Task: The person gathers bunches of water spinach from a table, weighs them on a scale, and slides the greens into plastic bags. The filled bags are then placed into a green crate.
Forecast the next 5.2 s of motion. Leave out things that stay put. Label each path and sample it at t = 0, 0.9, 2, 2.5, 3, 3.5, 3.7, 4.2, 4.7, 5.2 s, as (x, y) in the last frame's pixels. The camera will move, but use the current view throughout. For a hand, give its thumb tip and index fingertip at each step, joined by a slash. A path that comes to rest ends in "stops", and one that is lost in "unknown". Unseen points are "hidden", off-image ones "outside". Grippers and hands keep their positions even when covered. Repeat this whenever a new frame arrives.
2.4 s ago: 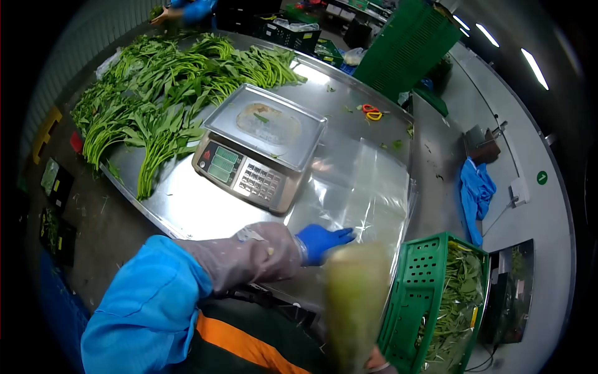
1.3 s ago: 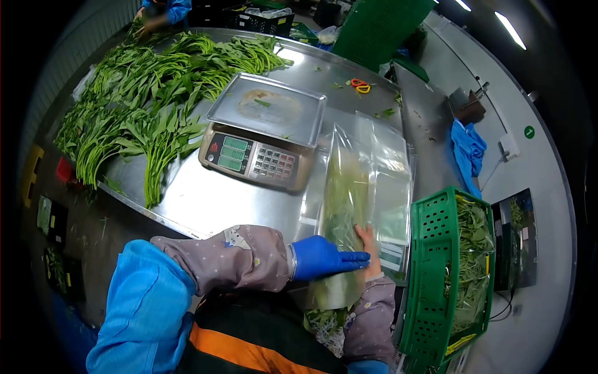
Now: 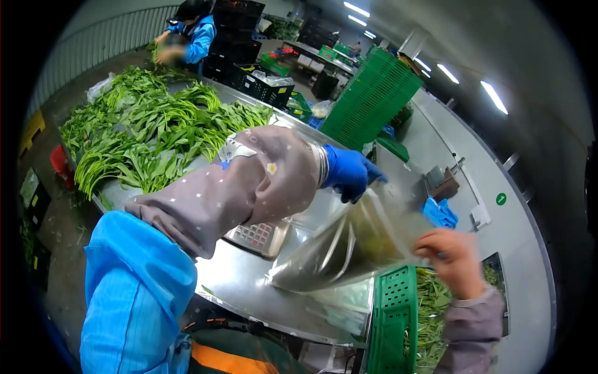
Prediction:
bunch of water spinach: (341, 252) (324, 274) (286, 307) (277, 310) (276, 318) (280, 315) (280, 316) (323, 296) (289, 314) (292, 314)
clear plastic bag: (341, 248) (333, 265) (284, 315) (274, 317) (275, 323) (278, 320) (278, 322) (331, 286) (289, 314) (292, 316)
yellowish translucent wrapping sheet: (388, 229) (344, 225) stops
left hand: (355, 195)/(371, 186) (337, 220)/(375, 227) (234, 365)/(229, 366) (221, 361)/(224, 358) (232, 343)/(230, 328) (220, 343)/(226, 340) (226, 342)/(227, 337) (308, 190)/(304, 183) (246, 308)/(239, 309) (261, 343)/(284, 339)
right hand: (426, 252)/(426, 245) (415, 280)/(421, 256) (303, 342)/(312, 326) (230, 360)/(233, 352) (225, 370)/(226, 366) outside (294, 372)/(296, 369) (441, 264)/(436, 256) (330, 350)/(326, 349) (310, 350)/(307, 346)

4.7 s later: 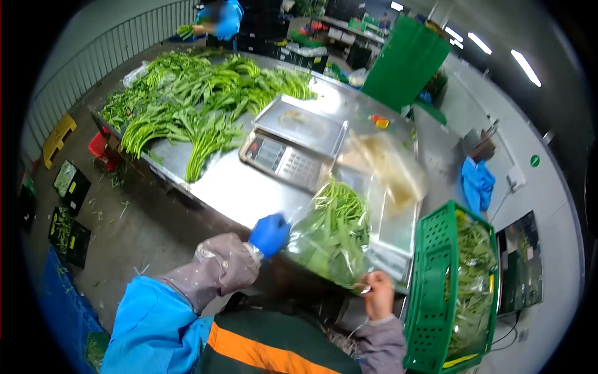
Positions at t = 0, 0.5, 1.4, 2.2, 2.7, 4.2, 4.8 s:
bunch of water spinach: (334, 232) (336, 240) (492, 271) (482, 274) (464, 275) hidden hidden
clear plastic bag: (334, 232) (336, 241) (492, 271) (482, 274) (464, 275) hidden hidden
left hand: (292, 224)/(285, 228) (303, 267)/(327, 261) (410, 215)/(425, 203) (461, 283)/(482, 260) (450, 275)/(459, 273) (211, 181)/(192, 170) (161, 147)/(160, 144)
right hand: (373, 278)/(369, 277) (351, 285)/(349, 282) (510, 285)/(505, 279) (495, 275)/(506, 270) (476, 274)/(484, 272) (272, 170)/(266, 168) (188, 143)/(189, 145)

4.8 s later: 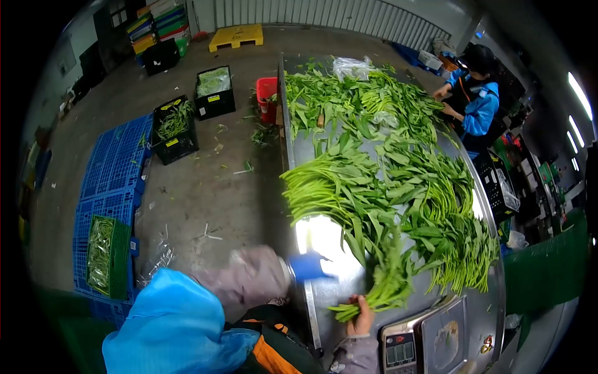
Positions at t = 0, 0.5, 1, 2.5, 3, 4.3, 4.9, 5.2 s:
bunch of water spinach: (385, 280) (412, 253) (452, 269) (458, 343) stops
bunch of water spinach: (322, 176) (339, 169) (397, 115) (463, 340) (463, 340) (463, 340) hidden hidden
bunch of water spinach: (329, 201) (329, 201) (329, 201) (347, 205) (344, 201) (360, 283) (362, 257) (362, 255)
small bunch of water spinach: hidden hidden hidden hidden (358, 222) (388, 319) (451, 347) (451, 351)
left hand: (330, 279)/(331, 261) (305, 183)/(301, 174) (367, 160)/(364, 152) (336, 209)/(320, 174) (323, 201)/(309, 196) (351, 326)/(351, 325) (359, 297)/(360, 292) (346, 293)/(343, 272)
right hand: (359, 298)/(358, 297) (378, 272)/(381, 272) (409, 281)/(408, 281) (389, 347)/(390, 338) (328, 220)/(323, 217) (365, 338)/(364, 333) (455, 352)/(455, 349) outside

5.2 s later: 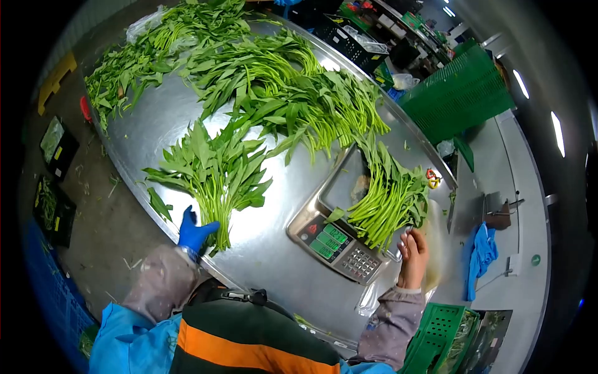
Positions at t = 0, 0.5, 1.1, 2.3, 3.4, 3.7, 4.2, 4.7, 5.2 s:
yellowish translucent wrapping sheet: (434, 251) (434, 251) (434, 251) (434, 251) (434, 251) (434, 251) (416, 325) (450, 360) (431, 354)
bunch of water spinach: (390, 198) (390, 198) (390, 198) (392, 198) (401, 291) (401, 291) (400, 293) (387, 357) (384, 351)
clear plastic bag: hidden hidden hidden hidden hidden hidden (420, 254) (420, 254) (396, 272)
left hand: (214, 223)/(198, 206) (334, 214)/(337, 209) (383, 242)/(382, 232) (378, 187)/(346, 168) (410, 301)/(419, 275) (401, 302)/(399, 275) (388, 279)/(394, 267) (390, 362)/(399, 359) (379, 306)/(380, 302)
right hand: (409, 239)/(414, 229) (395, 229)/(400, 230) (392, 241)/(400, 235) (413, 270)/(413, 261) (414, 303)/(408, 298) (402, 306)/(397, 302) (401, 333)/(404, 324) (410, 371)/(419, 358) outside/(391, 362)

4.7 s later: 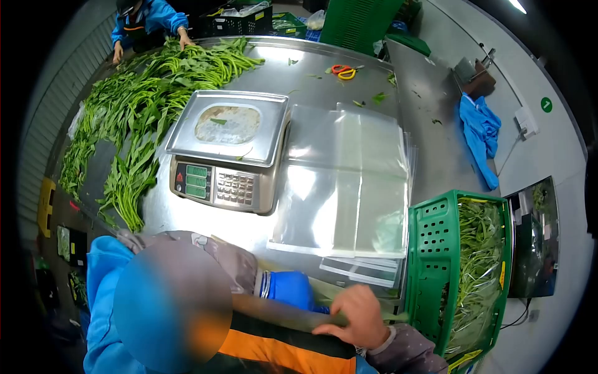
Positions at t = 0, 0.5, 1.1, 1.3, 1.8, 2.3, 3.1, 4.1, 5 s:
yellowish translucent wrapping sheet: (294, 309) (356, 289) (369, 271) (370, 270) (397, 278) (348, 307) (388, 206) (515, 136) (350, 164)
bunch of water spinach: (304, 304) (351, 298) (365, 285) (366, 285) (390, 300) (341, 317) (370, 232) (327, 200) (348, 241)
clear plastic bag: (320, 182) (315, 186) (319, 185) (322, 181) (333, 183) (323, 187) (343, 212) (327, 196) (348, 235)
thin white adhesive backing strip: hidden hidden hidden hidden hidden hidden hidden (390, 179) (436, 306)
left hand: (305, 312)/(328, 307) (297, 234)/(297, 228) (301, 233)/(304, 224) (319, 205)/(325, 191) (326, 225)/(333, 211) (318, 251)/(334, 236) (397, 301)/(453, 264) (319, 118)/(365, 116) (213, 289)/(297, 274)
right hand: (324, 329)/(335, 304) (355, 339)/(363, 312) (364, 287)/(383, 265) (365, 288)/(382, 265) (393, 303)/(402, 285) (380, 326)/(377, 316) (357, 231)/(350, 226) unknown

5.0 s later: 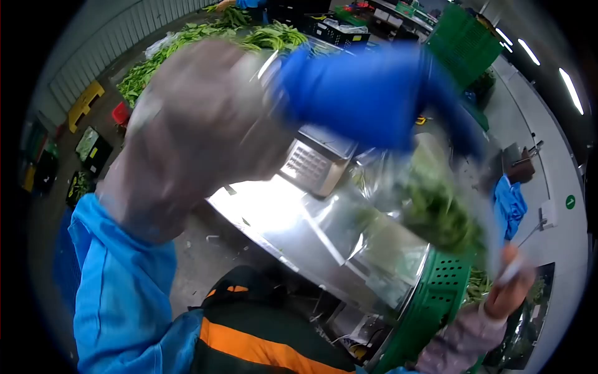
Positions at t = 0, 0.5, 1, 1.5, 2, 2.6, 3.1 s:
bunch of water spinach: (425, 204) (317, 262) (298, 273) (306, 275) stops
clear plastic bag: (425, 201) (319, 270) (305, 276) (310, 278) stops
thin white adhesive backing strip: (486, 229) (287, 327) (263, 320) (300, 299) (291, 296) (324, 283) hidden
left hand: (404, 153)/(459, 146) (259, 312)/(259, 311) (246, 311)/(247, 308) (269, 319)/(283, 315) (265, 310)/(278, 305) (301, 269)/(284, 245) (279, 283)/(271, 266)
right hand: (517, 272)/(501, 264) (329, 287)/(347, 268) (251, 322)/(254, 321) (279, 332)/(293, 318) (287, 318)/(287, 308) (301, 279)/(306, 276) (264, 347)/(260, 342)

